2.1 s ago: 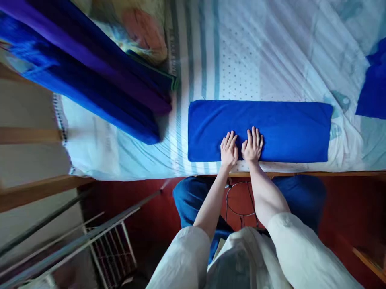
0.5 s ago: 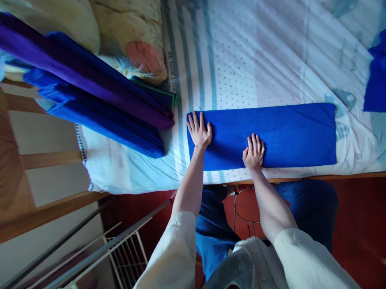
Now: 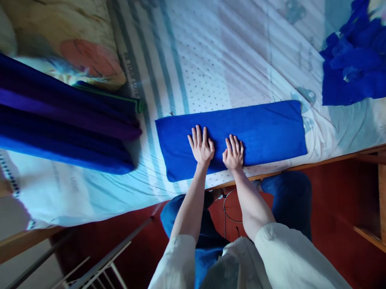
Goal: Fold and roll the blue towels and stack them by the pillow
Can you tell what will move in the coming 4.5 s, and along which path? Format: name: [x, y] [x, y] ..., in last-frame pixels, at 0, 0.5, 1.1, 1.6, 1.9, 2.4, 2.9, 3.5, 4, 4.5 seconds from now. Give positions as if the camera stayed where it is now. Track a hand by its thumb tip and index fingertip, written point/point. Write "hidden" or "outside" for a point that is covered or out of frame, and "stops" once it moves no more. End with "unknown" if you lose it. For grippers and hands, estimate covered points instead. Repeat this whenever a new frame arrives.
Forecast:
blue microfiber towel: [234, 140] [234, 140] [234, 140] [234, 140] [234, 140] [234, 140] [234, 140] [234, 140] [234, 140] [242, 154]
left hand: [211, 138]/[206, 126] [211, 138]/[205, 126] [212, 139]/[205, 126] [212, 139]/[206, 126] [211, 139]/[205, 126] [209, 139]/[204, 125] [209, 138]/[204, 125] [236, 174]/[231, 163] [229, 154]/[231, 148] [235, 118]/[239, 110]
right hand: [226, 150]/[225, 137] [226, 149]/[225, 137] [261, 122]/[262, 109] [283, 111]/[290, 101] [283, 111]/[291, 101] [239, 150]/[242, 137] [240, 150]/[243, 136] [241, 172]/[240, 161] [242, 170]/[240, 168] [242, 166]/[242, 167]

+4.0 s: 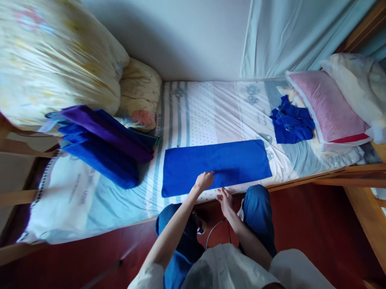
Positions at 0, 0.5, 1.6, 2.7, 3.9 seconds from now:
blue microfiber towel: [217, 166] [216, 167] [221, 171] [225, 192] [218, 202]
left hand: [213, 175]/[215, 172] [219, 150]/[222, 145] [214, 137]/[215, 138] unknown
right hand: [221, 188]/[220, 187] [222, 185]/[223, 187] [239, 189]/[241, 193] [284, 182]/[282, 166] [259, 172]/[261, 163]

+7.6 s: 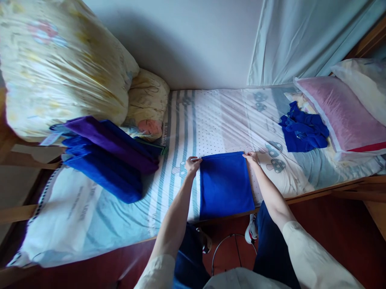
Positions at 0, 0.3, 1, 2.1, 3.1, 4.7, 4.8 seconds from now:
left hand: [202, 159]/[197, 158] [200, 156]/[196, 154] [214, 163]/[209, 153] [213, 195]/[208, 184] [204, 182]/[197, 174] unknown
right hand: [241, 153]/[245, 155] [241, 149]/[244, 151] [232, 161]/[234, 151] [239, 185]/[242, 174] [239, 172]/[242, 162] [252, 196]/[253, 194] [252, 196]/[254, 194]

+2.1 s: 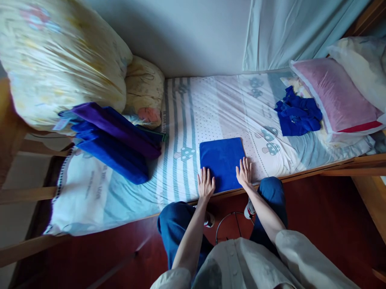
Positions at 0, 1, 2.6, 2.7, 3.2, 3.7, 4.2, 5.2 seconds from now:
left hand: [213, 175]/[208, 166] [204, 165]/[197, 157] unknown
right hand: [237, 166]/[239, 157] [236, 155]/[239, 146] [249, 175]/[250, 174] [249, 176]/[250, 174] unknown

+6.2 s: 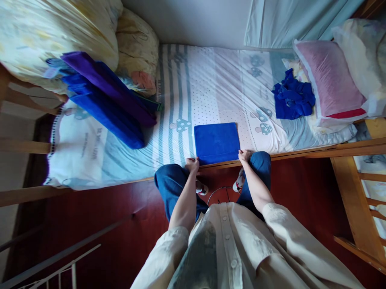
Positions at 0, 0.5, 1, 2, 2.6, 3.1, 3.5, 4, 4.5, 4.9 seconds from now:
left hand: [196, 157]/[194, 159] [196, 157]/[195, 155] [203, 166]/[204, 155] [199, 166]/[203, 160] [198, 157]/[199, 155] [196, 156]/[196, 157] stops
right hand: [239, 150]/[239, 151] [241, 149]/[242, 149] [232, 159]/[231, 151] [238, 159]/[234, 155] [236, 150]/[236, 149] stops

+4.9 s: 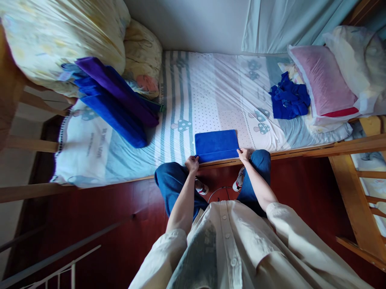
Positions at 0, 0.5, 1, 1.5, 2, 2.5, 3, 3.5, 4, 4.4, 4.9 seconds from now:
left hand: [197, 156]/[196, 157] [206, 161]/[204, 152] [201, 161]/[203, 153] [200, 164]/[204, 157] [198, 161]/[200, 154] [197, 153]/[196, 152] [196, 155]/[195, 155] [196, 156]/[195, 155] [196, 156]/[196, 156] [197, 156]/[196, 155] [206, 160]/[204, 152]
right hand: [237, 149]/[237, 151] [229, 156]/[228, 150] [236, 155]/[230, 150] [237, 155]/[232, 153] [236, 152]/[233, 148] [234, 147]/[236, 148] [236, 148]/[239, 152] [236, 148]/[239, 153] [236, 148]/[238, 153] [236, 149]/[237, 152] [231, 156]/[229, 150]

